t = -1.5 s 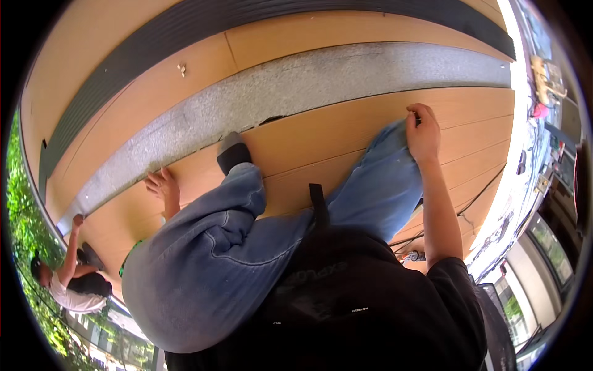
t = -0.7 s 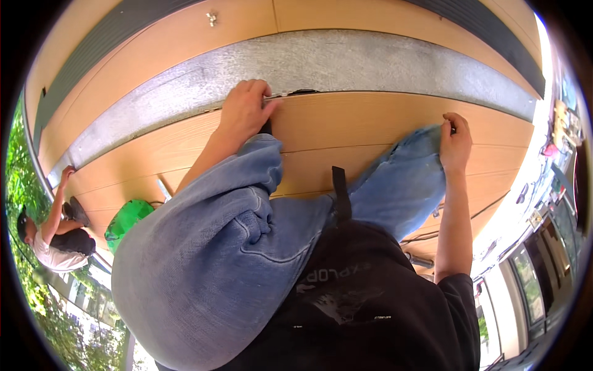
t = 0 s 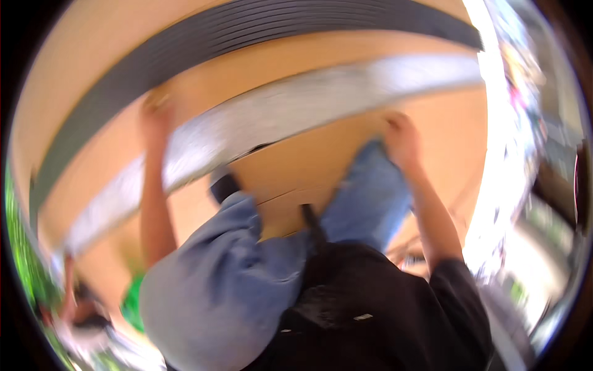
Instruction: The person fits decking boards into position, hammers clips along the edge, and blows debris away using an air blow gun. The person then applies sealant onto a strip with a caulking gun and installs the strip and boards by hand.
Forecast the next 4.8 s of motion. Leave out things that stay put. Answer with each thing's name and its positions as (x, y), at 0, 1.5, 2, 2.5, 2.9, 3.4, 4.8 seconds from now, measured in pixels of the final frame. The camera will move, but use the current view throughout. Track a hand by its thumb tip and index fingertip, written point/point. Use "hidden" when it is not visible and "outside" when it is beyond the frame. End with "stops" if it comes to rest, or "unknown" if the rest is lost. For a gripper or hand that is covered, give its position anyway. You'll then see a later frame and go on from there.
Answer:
small metal decking clip: (158, 99) hidden hidden hidden hidden (488, 159) (487, 86)
small translucent plastic nozzle: hidden (388, 282) (368, 290) (375, 287) stops
left hand: (168, 107)/(155, 98) (173, 117)/(171, 114) (136, 172)/(137, 167) (189, 102)/(194, 97) (366, 129)/(362, 122) (421, 130)/(422, 124) (446, 112)/(452, 106)
right hand: (391, 124)/(388, 117) (391, 276)/(390, 280) (373, 285)/(367, 287) (379, 270)/(380, 275) (400, 227)/(408, 226) (397, 212)/(407, 216) (468, 105)/(469, 94)

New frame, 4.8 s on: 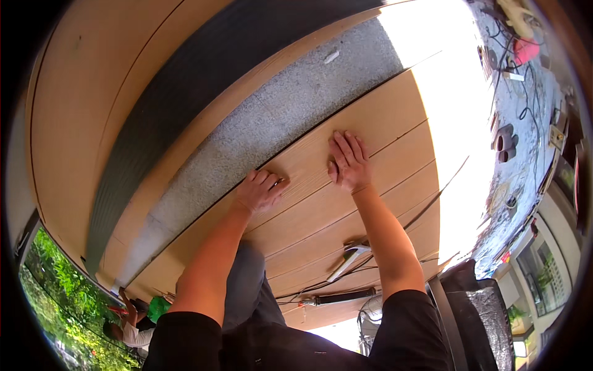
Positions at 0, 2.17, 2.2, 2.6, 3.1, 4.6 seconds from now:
black caulking gun with orange handle: (338, 298) (338, 298) (338, 298) (339, 288) (347, 298) (273, 319)
left hand: (278, 193)/(287, 181) (176, 262)/(176, 257) (178, 264)/(179, 259) (169, 263)/(165, 252) (211, 320)/(215, 318) (242, 339)/(261, 333)
right hand: (333, 160)/(332, 140) (359, 323)/(364, 321) (360, 327)/(365, 326) (316, 291)/(327, 293) (331, 299)/(334, 297) (331, 366)/(331, 360)

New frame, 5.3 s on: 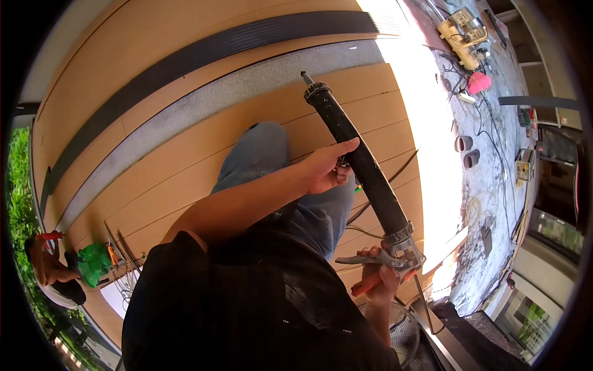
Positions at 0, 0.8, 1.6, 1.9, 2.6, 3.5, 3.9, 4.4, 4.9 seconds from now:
black caulking gun with orange handle: (368, 174) (420, 86) (423, 67) (422, 71) (423, 68) (463, 69) (455, 139) (438, 171) (436, 174)
left hand: (356, 139)/(356, 155) (302, 77)/(303, 75) (306, 82)/(307, 80) (304, 81)/(306, 81) (304, 83)/(305, 81) (297, 85)/(297, 85) (295, 85)/(295, 84) (296, 79)/(293, 78) (235, 125)/(237, 119)
right hand: (386, 268)/(386, 241) (458, 95)/(449, 95) (450, 45)/(442, 52) (454, 49)/(445, 55) (465, 37)/(445, 53) (486, 83)/(476, 92) (447, 165)/(451, 160) (420, 199)/(426, 194) (343, 197)/(353, 202)

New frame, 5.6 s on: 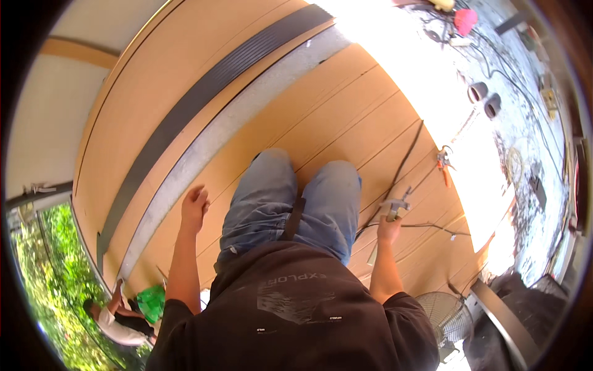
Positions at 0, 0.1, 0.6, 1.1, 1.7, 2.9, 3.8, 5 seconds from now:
small metal decking clip: hidden hidden (257, 101) (313, 69) (321, 63) stops
claw hammer with yellow-green handle: (389, 215) (397, 228) (390, 240) (389, 181) (366, 93) (337, 37) (329, 44) (349, 41)
green and yellow utility knife: (398, 210) (404, 221) (399, 235) (402, 218) hidden hidden hidden hidden
left hand: (206, 191)/(205, 187) (211, 163)/(211, 157) (246, 112)/(256, 88) (302, 70)/(310, 57) (317, 65)/(314, 62) (320, 65)/(319, 61) (323, 67)/(321, 66) (323, 70)/(319, 59)
right hand: (385, 215)/(395, 216) (389, 225)/(398, 226) (383, 240)/(391, 241) (384, 183)/(394, 179) (369, 103)/(371, 96) (338, 42)/(336, 37) (334, 46)/(324, 42) (336, 57)/(333, 55)

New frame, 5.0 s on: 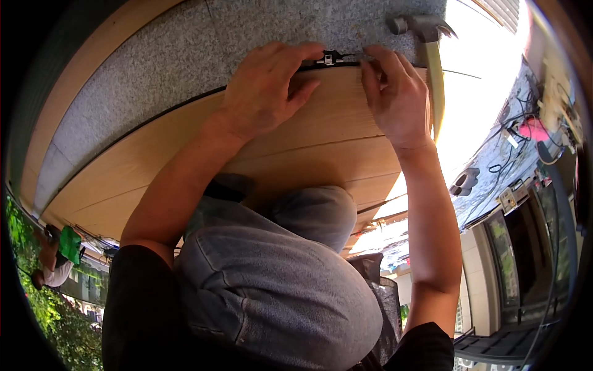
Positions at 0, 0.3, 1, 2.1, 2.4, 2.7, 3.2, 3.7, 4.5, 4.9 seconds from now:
left hand: (310, 81)/(322, 52) (311, 82)/(323, 47) (309, 82)/(319, 46) (269, 99)/(279, 51) (247, 113)/(260, 68) (220, 118)/(230, 77) (191, 94)/(193, 70) (190, 92)/(190, 70) (191, 91)/(190, 66) (194, 92)/(192, 64)
right hand: (370, 66)/(369, 54) (356, 72)/(350, 58) (359, 71)/(357, 55) (374, 71)/(383, 50) (375, 72)/(384, 51) (359, 91)/(367, 72) (291, 119)/(297, 117) (331, 78)/(342, 89) (336, 75)/(359, 84) (320, 79)/(346, 90)

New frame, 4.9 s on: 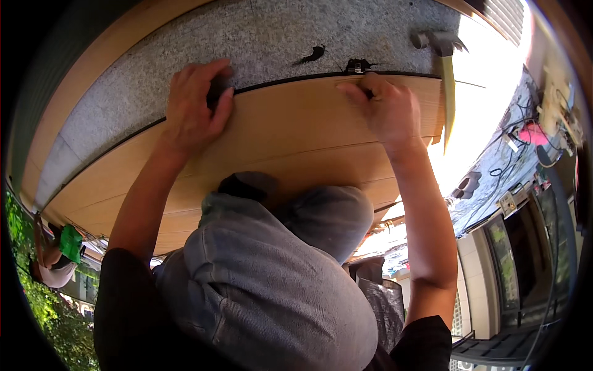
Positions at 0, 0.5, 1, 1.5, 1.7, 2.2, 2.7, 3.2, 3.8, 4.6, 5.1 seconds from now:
claw hammer with yellow-green handle: (448, 72) (448, 72) (448, 72) (448, 72) (448, 72) (448, 72) (448, 72) (448, 72) (447, 64) (398, 210) (385, 203)
left hand: (225, 90)/(227, 62) (247, 101)/(250, 56) (212, 116)/(200, 74) (345, 82)/(372, 50) (353, 81)/(376, 52) (351, 77)/(371, 54) (362, 108)/(385, 70) (203, 103)/(185, 66) (151, 114)/(152, 102) (148, 134)/(151, 123) (122, 146)/(123, 138)
right hand: (346, 86)/(369, 96) (407, 194)/(415, 189) (364, 195)/(377, 184) (370, 199)/(375, 188) (370, 197)/(374, 187) (369, 198)/(373, 188) (371, 200)/(373, 188) (371, 198)/(375, 187) (442, 100)/(451, 96) (379, 205)/(378, 208) (366, 202)/(367, 206)

